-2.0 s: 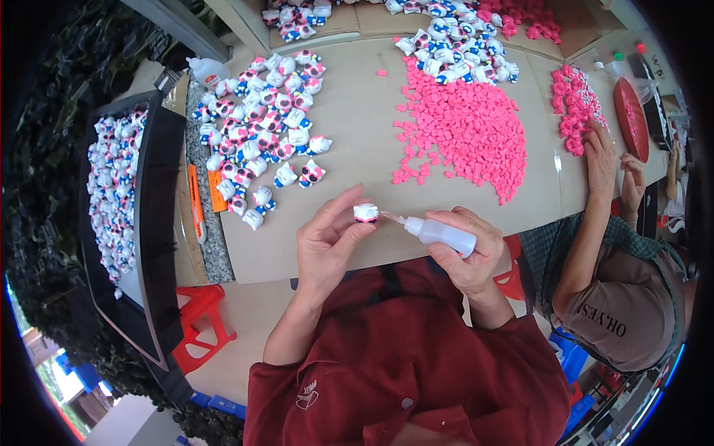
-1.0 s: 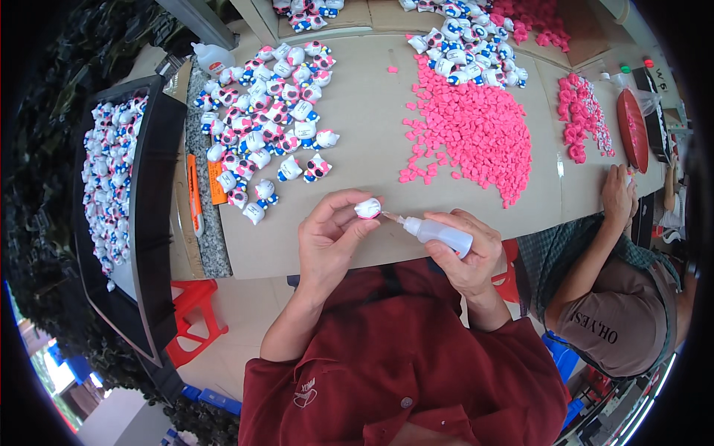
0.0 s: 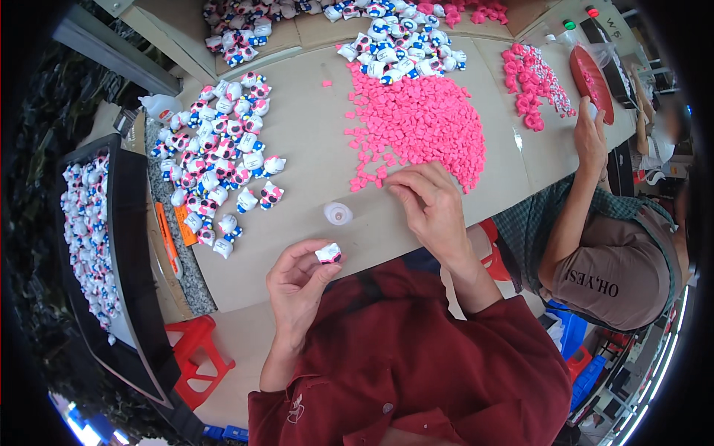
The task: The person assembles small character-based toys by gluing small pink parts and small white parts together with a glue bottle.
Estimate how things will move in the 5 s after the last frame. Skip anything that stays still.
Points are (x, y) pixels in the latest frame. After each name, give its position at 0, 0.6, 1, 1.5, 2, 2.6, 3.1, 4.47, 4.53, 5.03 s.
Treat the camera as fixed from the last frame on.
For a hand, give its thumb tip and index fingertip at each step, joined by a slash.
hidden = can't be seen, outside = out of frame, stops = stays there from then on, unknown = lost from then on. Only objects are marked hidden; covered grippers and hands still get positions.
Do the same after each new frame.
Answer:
small translucent glue bottle: (338, 213) (338, 213) (338, 213) (338, 213) (338, 213) (338, 213) (347, 219) (397, 179) (398, 184) (463, 174)
white cat figurine: (328, 254) (339, 250) (354, 250) (358, 251) (353, 250) (252, 218) hidden hidden (268, 160) (268, 160)
small pink bow: (378, 183) (369, 191) (356, 246) (363, 252) (359, 252) (258, 222) hidden hidden hidden hidden
pile of small pink bows: (422, 125) (422, 125) (422, 125) (422, 125) (422, 125) (422, 125) (422, 125) (422, 125) (422, 125) (438, 117)
left hand: (333, 264)/(321, 242) (341, 263)/(330, 240) (355, 261)/(343, 238) (359, 263)/(353, 242) (355, 262)/(348, 244) (265, 226)/(250, 211) (357, 53)/(345, 35) (320, 154)/(311, 126) (339, 131)/(327, 101) (422, 116)/(375, 87)
right hand: (397, 188)/(393, 178) (385, 200)/(384, 191) (366, 249)/(361, 239) (370, 248)/(371, 232) (365, 247)/(370, 241) (357, 230)/(365, 208) (342, 228)/(343, 206) (388, 188)/(384, 163) (390, 197)/(387, 172) (450, 180)/(446, 158)

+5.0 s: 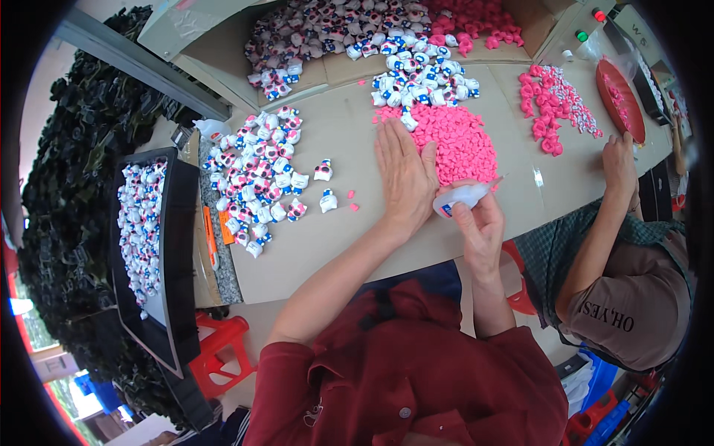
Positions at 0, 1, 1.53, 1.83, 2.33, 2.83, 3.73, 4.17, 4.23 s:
small translucent glue bottle: (463, 198) (384, 224) (401, 202) (397, 212) (399, 207) (402, 205) (403, 233) (409, 258) (408, 258)
bunch of white cat figurines: hidden (384, 50) (374, 52) (359, 101) (358, 110) (369, 170) (353, 165) stops
left hand: (434, 145)/(393, 119) (406, 97)/(397, 72) (385, 76)/(384, 61) (350, 29)/(331, 5) (359, 99)/(359, 83) (367, 212)/(368, 158) (355, 257)/(353, 229) stops
right hand: (452, 204)/(452, 184) (389, 233)/(384, 214) (394, 216)/(392, 194) (389, 224)/(389, 201) (392, 221)/(392, 200) (398, 216)/(396, 198) (394, 241)/(397, 215) (392, 273)/(401, 239) (394, 272)/(401, 241)

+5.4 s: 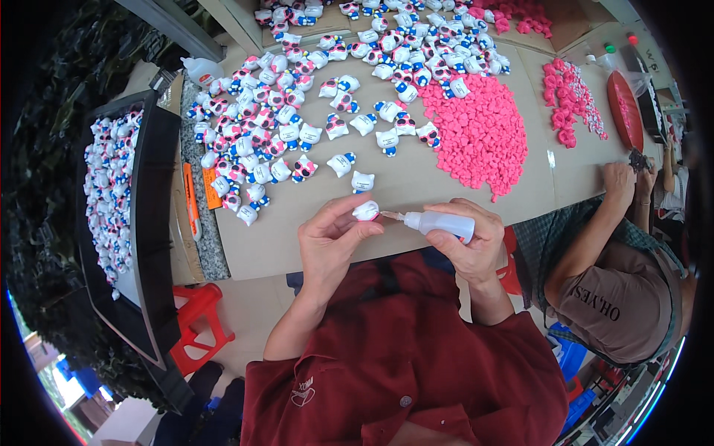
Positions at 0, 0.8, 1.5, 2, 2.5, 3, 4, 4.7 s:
small translucent glue bottle: (441, 225) (395, 191) stops
white cat figurine: (366, 211) (357, 226) (370, 228) (371, 229) (386, 226) (397, 225) (392, 216) (392, 218)
small pink bow: hidden hidden (433, 184) (424, 201) (412, 224) (405, 229) (398, 219) (399, 220)
left hand: (376, 225)/(364, 195) (364, 241)/(356, 209) (374, 241)/(371, 211) (376, 244)/(373, 212) (392, 239)/(387, 214) (400, 234)/(395, 211) (395, 230)/(389, 201) (394, 231)/(388, 206)
right hand: (421, 234)/(432, 207) (390, 206)/(403, 176) (447, 183)/(444, 171) (429, 207)/(429, 194) (421, 227)/(414, 219) (411, 230)/(412, 227) (409, 223)/(412, 215) (407, 222)/(409, 211)

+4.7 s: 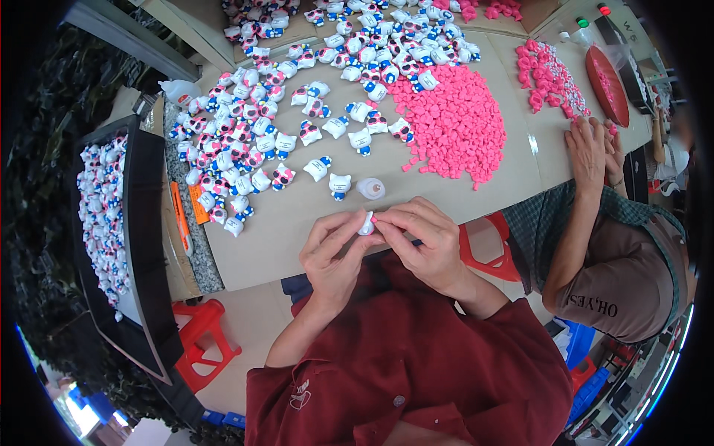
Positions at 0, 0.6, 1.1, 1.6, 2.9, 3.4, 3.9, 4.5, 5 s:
small translucent glue bottle: (371, 188) (371, 188) (371, 188) (371, 188) (418, 236) (405, 232) (409, 232) (368, 191) (370, 194)
white cat figurine: (366, 224) (366, 222) (360, 225) (357, 229) (278, 201) stops
white cat figurine: (339, 185) (339, 185) (339, 185) (339, 185) (333, 214) (338, 215) (334, 213) (334, 228) (340, 229)
left hand: (372, 235)/(363, 212) (367, 233)/(363, 208) (359, 237)/(359, 205) (357, 242)/(357, 211) (344, 222)/(332, 192) (346, 224)/(339, 200) (343, 222)/(334, 198) (340, 238)/(329, 215) (345, 241)/(336, 218)
right hand: (382, 226)/(383, 215) (383, 224)/(380, 214) (376, 234)/(374, 223) (375, 236)/(371, 227) (400, 245)/(408, 212) (391, 241)/(396, 215) (393, 241)/(398, 215) (365, 202)/(367, 176) (411, 176)/(410, 164)

